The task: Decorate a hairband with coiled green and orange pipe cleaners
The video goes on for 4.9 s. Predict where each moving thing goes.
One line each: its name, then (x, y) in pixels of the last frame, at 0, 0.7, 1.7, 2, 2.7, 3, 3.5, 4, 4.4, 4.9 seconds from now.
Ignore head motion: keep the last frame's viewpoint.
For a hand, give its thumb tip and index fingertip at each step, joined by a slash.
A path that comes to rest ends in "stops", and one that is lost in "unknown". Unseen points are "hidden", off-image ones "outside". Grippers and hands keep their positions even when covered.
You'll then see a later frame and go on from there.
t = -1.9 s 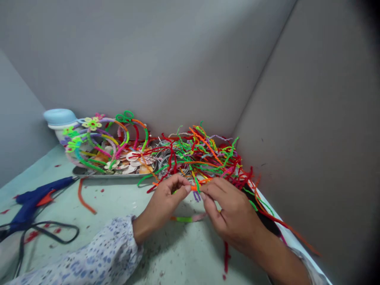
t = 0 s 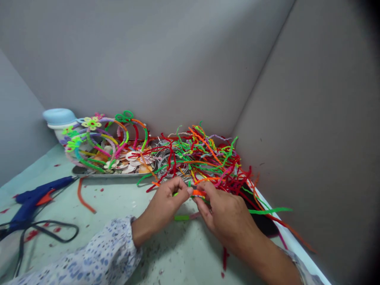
multicolored fuzzy hairband: (198, 193) (200, 194) (198, 195) (198, 195) (198, 194) (198, 194) (198, 194) (208, 204) (213, 206) (214, 210)
green pipe cleaner: (255, 211) (207, 201) (218, 213) (241, 241) (218, 225) (219, 231) (206, 239) (204, 241) (204, 239) (210, 238)
left hand: (192, 188)/(186, 197) (196, 191)/(191, 196) (197, 192)/(195, 196) (196, 191)/(195, 195) (198, 191)/(197, 194) (197, 191)/(198, 197) (196, 190)/(197, 198) (201, 197)/(204, 205) (205, 204)/(209, 206) (202, 207)/(204, 210)
right hand: (200, 200)/(199, 192) (202, 197)/(195, 191) (202, 188)/(204, 186) (205, 190)/(199, 190) (202, 190)/(197, 184) (203, 191)/(199, 190) (204, 190)/(197, 188) (202, 187)/(201, 194) (204, 188)/(207, 196) (201, 190)/(206, 200)

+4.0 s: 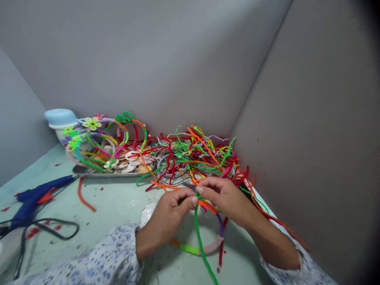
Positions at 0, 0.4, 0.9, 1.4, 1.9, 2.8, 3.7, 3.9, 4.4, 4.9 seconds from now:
multicolored fuzzy hairband: (205, 204) (209, 206) (210, 210) (212, 211) (206, 204) (193, 204) (201, 196) (194, 184) (190, 179) (196, 183)
green pipe cleaner: (199, 239) (200, 238) (205, 237) (209, 236) (204, 235) (203, 234) (199, 234) (195, 232) (201, 229) (202, 227)
left hand: (198, 198)/(201, 206) (201, 204)/(205, 207) (199, 207)/(200, 210) (200, 210)/(199, 213) (198, 201)/(197, 202) (198, 207)/(196, 209) (195, 194)/(193, 198) (187, 183)/(185, 188) (184, 179)/(182, 179) (188, 184)/(187, 186)
right hand: (199, 188)/(198, 195) (201, 189)/(204, 197) (198, 191)/(203, 200) (197, 193)/(200, 201) (202, 193)/(196, 193) (204, 201)/(197, 202) (205, 188)/(201, 186) (199, 196)/(198, 200) (188, 203)/(194, 217) (191, 201)/(189, 207)

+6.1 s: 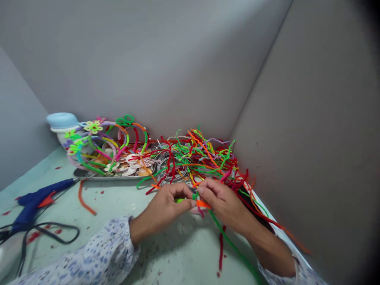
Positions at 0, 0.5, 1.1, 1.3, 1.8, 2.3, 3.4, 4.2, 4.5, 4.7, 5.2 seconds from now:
multicolored fuzzy hairband: (201, 204) (193, 196) (193, 189) (194, 188) (190, 198) (191, 207) (199, 189) (202, 190) (201, 189) stops
green pipe cleaner: (224, 234) (201, 218) (185, 193) (244, 231) (201, 228) (204, 236) (192, 201) (200, 204) (202, 210) (203, 212) (204, 212)
left hand: (195, 204)/(195, 204) (191, 194)/(191, 195) (188, 185)/(182, 188) (188, 186)/(183, 187) (199, 201)/(193, 192) (202, 211)/(197, 201) (193, 191)/(194, 186) (194, 188)/(192, 192) (197, 191)/(194, 194) (197, 191)/(194, 194) (195, 185)/(197, 192)
right hand: (199, 188)/(200, 198) (202, 202)/(199, 201) (196, 218)/(185, 200) (195, 216)/(185, 198) (200, 195)/(193, 194) (202, 208)/(193, 207) (199, 206)/(199, 208) (201, 192)/(196, 189) (202, 192)/(197, 192) (202, 192)/(197, 192) (204, 189)/(200, 190)

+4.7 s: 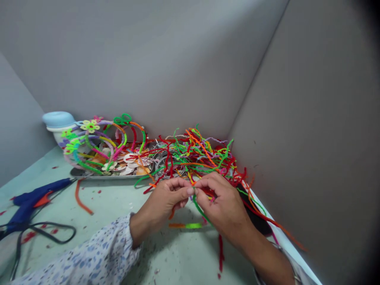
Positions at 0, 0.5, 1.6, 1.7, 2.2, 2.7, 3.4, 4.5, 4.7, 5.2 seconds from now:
multicolored fuzzy hairband: (198, 188) (197, 188) (200, 182) (200, 184) (197, 184) (199, 184) (197, 186) (194, 191) (196, 193) (191, 193)
green pipe cleaner: (201, 210) (202, 210) (193, 188) (194, 189) (193, 191) (194, 190) (194, 186) (191, 191) (192, 194) (187, 189)
left hand: (195, 189)/(192, 192) (193, 184)/(195, 190) (193, 187)/(192, 180) (194, 187)/(192, 181) (193, 188)/(189, 182) (192, 187)/(193, 182) (191, 186)/(192, 183) (187, 191)/(192, 187) (189, 191)/(194, 190) (185, 186)/(187, 185)
right hand: (200, 190)/(195, 190) (202, 187)/(198, 188) (201, 197)/(196, 198) (201, 197)/(196, 199) (198, 197)/(196, 198) (203, 194)/(199, 199) (201, 191)/(197, 190) (200, 188)/(194, 191) (201, 190)/(194, 199) (198, 193)/(191, 200)

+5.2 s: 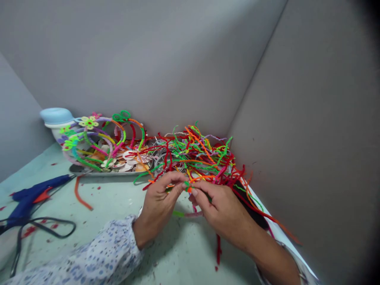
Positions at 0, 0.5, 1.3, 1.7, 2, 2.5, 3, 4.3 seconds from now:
multicolored fuzzy hairband: (191, 190) (190, 189) (193, 182) (195, 181) stops
green pipe cleaner: (187, 186) (202, 191) (223, 253) (230, 253) (232, 255) (232, 254) stops
right hand: (198, 191)/(190, 197) (194, 191)/(187, 187) (196, 190)/(190, 189) stops

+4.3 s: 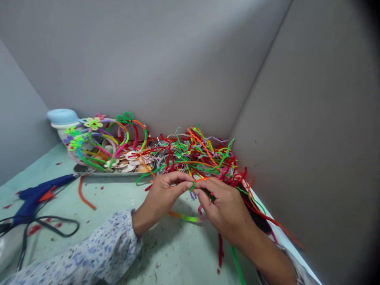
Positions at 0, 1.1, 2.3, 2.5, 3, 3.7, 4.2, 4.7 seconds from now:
multicolored fuzzy hairband: (198, 182) (197, 189) (195, 181) (196, 180) (196, 181) (196, 184) (197, 186) (207, 199)
green pipe cleaner: (234, 253) (231, 247) (190, 182) (190, 183) (191, 185) (190, 181) (203, 212) (207, 226)
left hand: (193, 183)/(194, 181) (194, 191)/(192, 192) (190, 180)/(183, 189) (190, 179)/(182, 189) (190, 180)/(185, 187) (193, 184)/(190, 191) (193, 185)/(188, 193) (200, 194)/(197, 196)
right hand: (200, 190)/(193, 188) (203, 184)/(198, 185) (198, 191)/(194, 189) (198, 193)/(194, 194) (200, 191)/(197, 194) (196, 193)/(197, 200) (202, 186)/(197, 190) (197, 205)/(200, 207)

